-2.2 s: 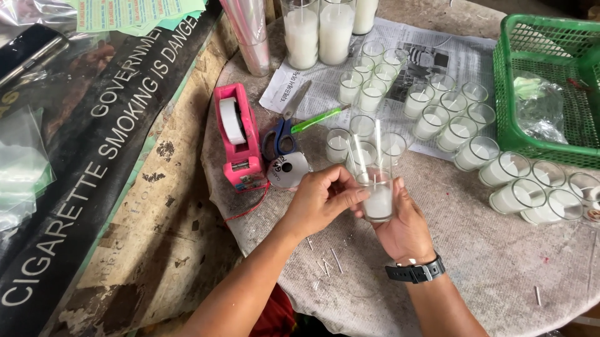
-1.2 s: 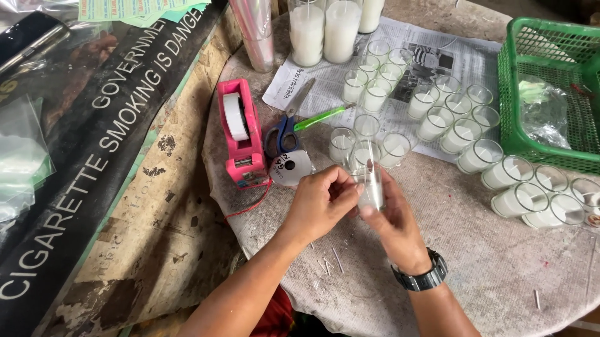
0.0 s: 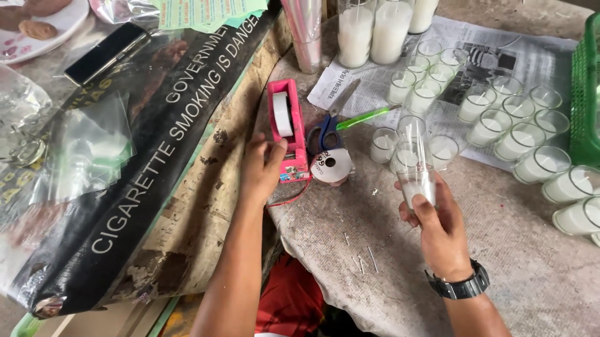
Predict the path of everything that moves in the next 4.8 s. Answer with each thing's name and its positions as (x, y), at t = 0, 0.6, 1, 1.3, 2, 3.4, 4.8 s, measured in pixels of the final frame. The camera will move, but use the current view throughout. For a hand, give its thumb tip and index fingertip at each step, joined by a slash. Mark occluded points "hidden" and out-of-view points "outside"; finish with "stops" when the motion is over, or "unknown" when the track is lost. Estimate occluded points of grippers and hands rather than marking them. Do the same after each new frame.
small glass candle: (418, 187) (417, 188) (413, 193) (410, 192) (413, 198) (415, 201) (374, 167)
clear plastic wrapper: (412, 152) (411, 153) (410, 160) (403, 160) (401, 163) (409, 160) (378, 147)
left hand: (284, 141)/(281, 163) (291, 173)/(292, 174) (273, 192)/(272, 192) (389, 223)/(383, 230) (408, 197)/(395, 206) (421, 231)/(400, 216) (388, 184)/(388, 134)
right hand: (418, 196)/(414, 167) (419, 195)/(418, 167) (424, 201)/(415, 171) (408, 208)/(418, 172) (408, 212)/(433, 159) (446, 204)/(412, 198) (509, 178)/(489, 170)

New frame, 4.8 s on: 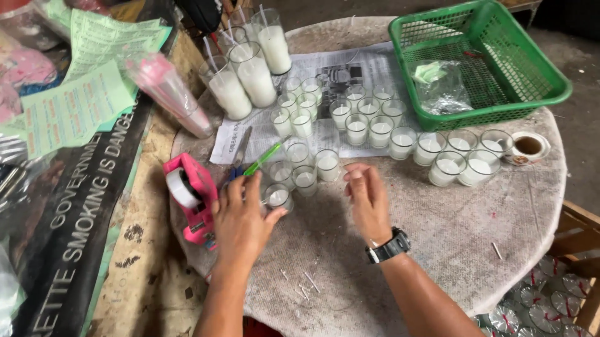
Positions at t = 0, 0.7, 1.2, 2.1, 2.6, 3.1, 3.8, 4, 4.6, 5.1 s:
small glass candle: (446, 168) (388, 185) (340, 200) (319, 205) (316, 207) (317, 205) (319, 206) (310, 210) (299, 218) (295, 223)
clear plastic wrapper: hidden hidden hidden outside outside outside (263, 216) (263, 218) (256, 219) (255, 221)
left hand: (281, 213)/(256, 174) (445, 177)/(452, 172) (304, 213)/(327, 202) (0, 297)/outside outside outside (256, 214)/(257, 209) (234, 212)/(232, 209) (218, 221)/(216, 221) (211, 218)/(210, 217)
right hand: (358, 170)/(347, 168) (348, 192)/(334, 177) (357, 180)/(327, 181) (318, 207)/(301, 202) (316, 207)/(298, 204) (320, 202)/(298, 200) (327, 201)/(300, 204) (330, 193)/(293, 201) (313, 211)/(284, 203) (301, 227)/(277, 202)

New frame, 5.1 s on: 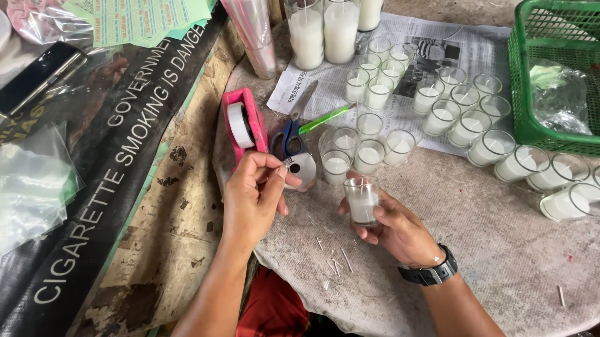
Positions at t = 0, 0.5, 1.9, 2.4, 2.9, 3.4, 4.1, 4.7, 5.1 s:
small glass candle: (362, 201) (357, 206) (358, 214) (349, 225) (345, 224) (357, 230) (350, 226) (367, 214) (387, 213)
clear plastic wrapper: (326, 187) (328, 184) (349, 192) (339, 204) (331, 212) (343, 224) (334, 223) (352, 203) (373, 185)
left hand: (279, 169)/(279, 168) (277, 170)/(273, 165) (240, 170)/(244, 172) (238, 197)/(240, 198) (339, 239)/(339, 241) (365, 222)/(362, 221) (366, 243)/(356, 207) (331, 225)/(313, 176) (323, 210)/(353, 212)
right hand: (378, 210)/(351, 174) (373, 212)/(342, 181) (369, 219)/(340, 224) (360, 228)/(329, 213) (350, 240)/(329, 224) (352, 238)/(335, 226) (346, 242)/(336, 200) (375, 231)/(353, 186) (404, 228)/(367, 190)

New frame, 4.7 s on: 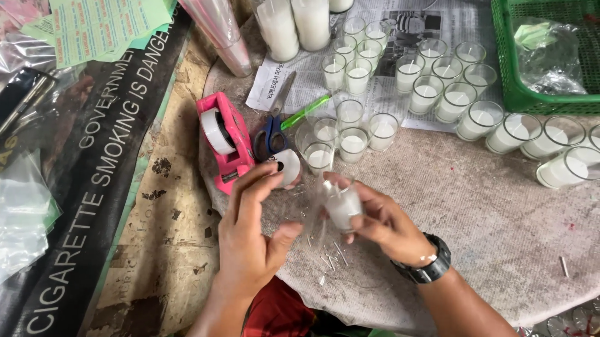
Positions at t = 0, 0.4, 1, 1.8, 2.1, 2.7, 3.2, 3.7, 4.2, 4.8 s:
small glass candle: (343, 208) (363, 204) (353, 193) (358, 197) (347, 199) (352, 197) (349, 200) (345, 200) (357, 195) (349, 188)
clear plastic wrapper: (326, 198) (345, 177) (319, 178) (318, 171) (329, 171) (327, 169) (339, 167) (337, 162) (350, 155) (340, 149)
left hand: (297, 226)/(279, 176) (295, 210)/(330, 207) (267, 183)/(269, 180) (272, 184)/(280, 184) (276, 185)/(281, 182) (295, 184)/(297, 177) (314, 191)/(307, 187) (330, 195)/(318, 194) (335, 204)/(330, 202) (335, 194)/(328, 194)
right hand: (350, 225)/(328, 180) (379, 219)/(343, 183) (370, 204)/(344, 168) (373, 202)/(338, 171) (366, 207)/(330, 173) (371, 192)/(336, 175) (355, 204)/(339, 186) (342, 211)/(333, 182) (359, 201)/(343, 175) (370, 184)/(355, 168)

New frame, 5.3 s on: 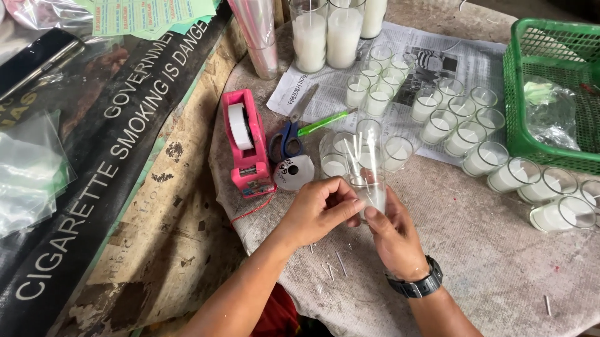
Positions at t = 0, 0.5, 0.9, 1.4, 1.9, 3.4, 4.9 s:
small glass candle: (371, 198) (380, 195) (382, 196) (380, 192) (378, 194) (372, 203) (348, 227)
clear plastic wrapper: (365, 161) (378, 155) (380, 155) (378, 153) (374, 156) (361, 168) (326, 201)
left hand: (365, 205)/(355, 209) (265, 170)/(250, 174) (242, 154)/(243, 154) (248, 186)/(249, 187) (251, 185)/(250, 186) (361, 210)/(345, 214) (356, 241)/(348, 213)
right hand: (368, 212)/(362, 174) (378, 210)/(372, 174) (382, 209)/(374, 172) (377, 204)/(372, 170) (375, 201)/(367, 183) (367, 220)/(361, 185) (367, 232)/(348, 202)

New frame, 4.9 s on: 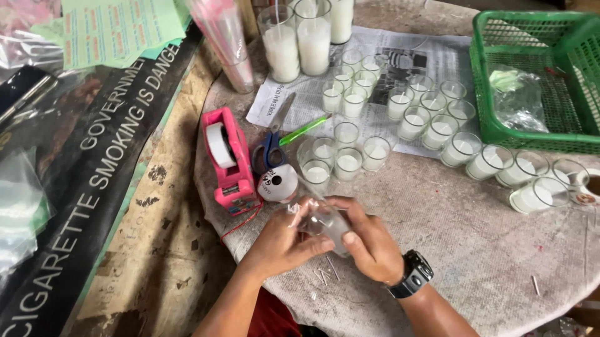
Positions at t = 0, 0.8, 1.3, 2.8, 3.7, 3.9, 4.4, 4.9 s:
small glass candle: (330, 229) (336, 184) stops
small glass candle: (460, 150) (460, 150) (460, 150) (407, 167) (348, 203) (348, 202) (362, 195) (366, 193)
clear plastic wrapper: (307, 206) (337, 163) stops
clear plastic wrapper: hidden hidden hidden hidden (5, 192) (2, 191) outside outside
left hand: (335, 243)/(328, 216) (354, 231)/(347, 217) (356, 225)/(351, 202) (256, 256)/(250, 255) (25, 208)/(24, 225) (5, 209)/(8, 229) outside outside
right hand: (345, 233)/(328, 205) (377, 186)/(375, 173) (461, 165)/(466, 156) (402, 166)/(411, 148) (333, 224)/(344, 184) (334, 223)/(345, 183) (358, 204)/(356, 169) (365, 198)/(362, 166)

